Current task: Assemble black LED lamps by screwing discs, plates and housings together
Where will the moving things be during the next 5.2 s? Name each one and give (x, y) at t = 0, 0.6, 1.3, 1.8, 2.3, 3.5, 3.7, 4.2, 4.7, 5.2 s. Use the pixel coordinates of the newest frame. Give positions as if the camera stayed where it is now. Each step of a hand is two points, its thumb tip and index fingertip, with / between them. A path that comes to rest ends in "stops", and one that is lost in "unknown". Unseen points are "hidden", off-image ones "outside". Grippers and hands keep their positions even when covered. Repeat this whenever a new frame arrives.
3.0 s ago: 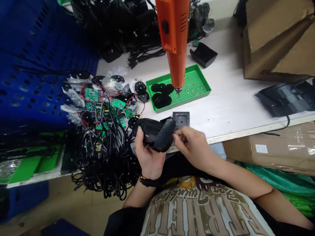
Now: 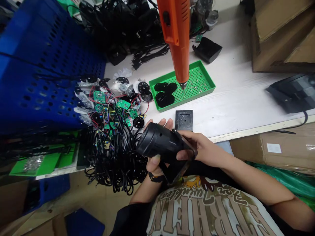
black LED lamp with bracket: (162, 144) (162, 142) (183, 139) (191, 137) (192, 132) (200, 177) (202, 180) (203, 181) (203, 181) (182, 131)
left hand: (159, 152)/(150, 122) (159, 153)/(155, 127) (198, 153)/(181, 129) (187, 154)/(176, 122) (194, 162)/(175, 126) (204, 185)/(197, 170) (204, 184)/(196, 173) (204, 181)/(198, 162) (203, 181)/(199, 165) (170, 139)/(174, 133)
right hand: (173, 158)/(168, 142) (169, 158)/(165, 130) (180, 149)/(178, 126) (195, 144)/(190, 118) (201, 129)/(192, 114) (199, 182)/(200, 167) (201, 183)/(201, 169) (202, 180)/(194, 160) (201, 181)/(197, 164) (196, 127)/(191, 113)

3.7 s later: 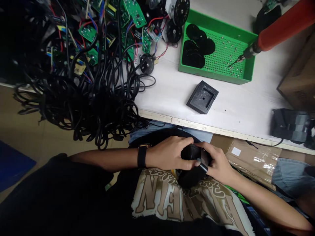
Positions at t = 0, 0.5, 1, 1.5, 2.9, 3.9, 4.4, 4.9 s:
black LED lamp with bracket: (194, 161) (193, 162) (193, 162) (214, 109) (181, 112) (172, 112) (174, 110) (179, 109)
orange electric screwdriver: (286, 26) (286, 26) (286, 26) (286, 26) (286, 26) outside hidden hidden
left hand: (201, 166)/(190, 153) (199, 163)/(192, 144) (197, 162)/(192, 147) (197, 111)/(196, 106) (185, 104)/(180, 91) (170, 106)/(168, 93) (176, 103)/(167, 96) (183, 99)/(171, 95)
right hand: (193, 163)/(193, 151) (192, 160)/(190, 141) (192, 161)/(192, 145) (244, 114)/(235, 94) (187, 136)/(208, 102) (281, 83)/(259, 48) unknown

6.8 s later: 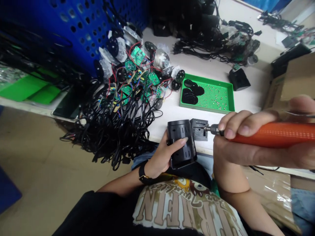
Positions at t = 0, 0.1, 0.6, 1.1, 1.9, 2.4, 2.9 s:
black LED lamp with bracket: (181, 143) (180, 143) (182, 143) (174, 131) (176, 138) (314, 140) hidden
orange electric screwdriver: hidden (279, 133) (294, 127) (287, 87) (279, 48) stops
left hand: (188, 138)/(182, 130) (186, 138)/(180, 130) (192, 138)/(182, 130) (173, 125)/(180, 128) (182, 154)/(178, 129) unknown

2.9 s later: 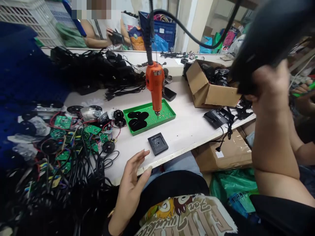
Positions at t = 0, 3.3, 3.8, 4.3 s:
black LED lamp with bracket: (273, 39) (202, 115) stops
black LED lamp with bracket: hidden hidden (49, 66) outside

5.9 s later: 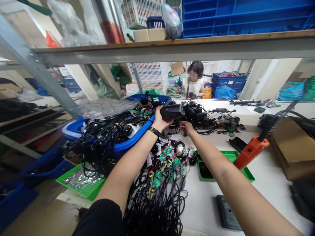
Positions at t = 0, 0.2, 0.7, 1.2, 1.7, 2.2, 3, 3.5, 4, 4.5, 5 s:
black LED lamp with bracket: (172, 113) (173, 116) (183, 124) (198, 189) outside outside (231, 234) outside (210, 228) stops
orange electric screwdriver: (250, 153) (250, 153) (250, 153) (250, 153) (250, 153) (250, 153) (250, 153) (250, 153) (253, 184) (246, 191) (258, 189)
left hand: (162, 106)/(168, 110) (162, 108)/(167, 112) (179, 110)/(184, 109) unknown
right hand: (179, 121)/(180, 122) (178, 118)/(179, 118) (195, 103)/(194, 103) (245, 185)/(226, 158) outside/(243, 222) outside/(235, 235) outside/(219, 210) (243, 170)/(256, 149) (227, 200)/(216, 171) (280, 205)/(231, 178) (267, 206)/(229, 168)

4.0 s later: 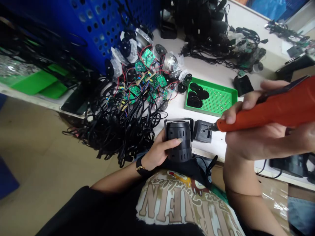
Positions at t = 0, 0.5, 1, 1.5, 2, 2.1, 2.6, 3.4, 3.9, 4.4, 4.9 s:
orange electric screwdriver: (271, 108) (256, 113) (273, 115) (275, 120) (276, 159) (274, 161) (274, 166) (284, 166) (289, 167) (291, 171) (300, 162)
left hand: (181, 140)/(180, 128) (179, 138)/(179, 129) (180, 137)/(179, 129) (181, 138)/(182, 129) (178, 131)/(176, 127) (180, 132)/(177, 126) (182, 132)/(178, 124) (180, 132)/(175, 123) (180, 132)/(177, 126) (178, 134)/(180, 127) (184, 140)/(183, 130)
right hand: (213, 121)/(209, 95) outside/(241, 95) (277, 133)/(235, 90) (303, 142)/(247, 105) (274, 163)/(259, 132) (263, 168)/(257, 140) (259, 163)/(255, 139) (277, 168)/(265, 140) (278, 172)/(267, 141) outside/(298, 152) outside/(313, 143)

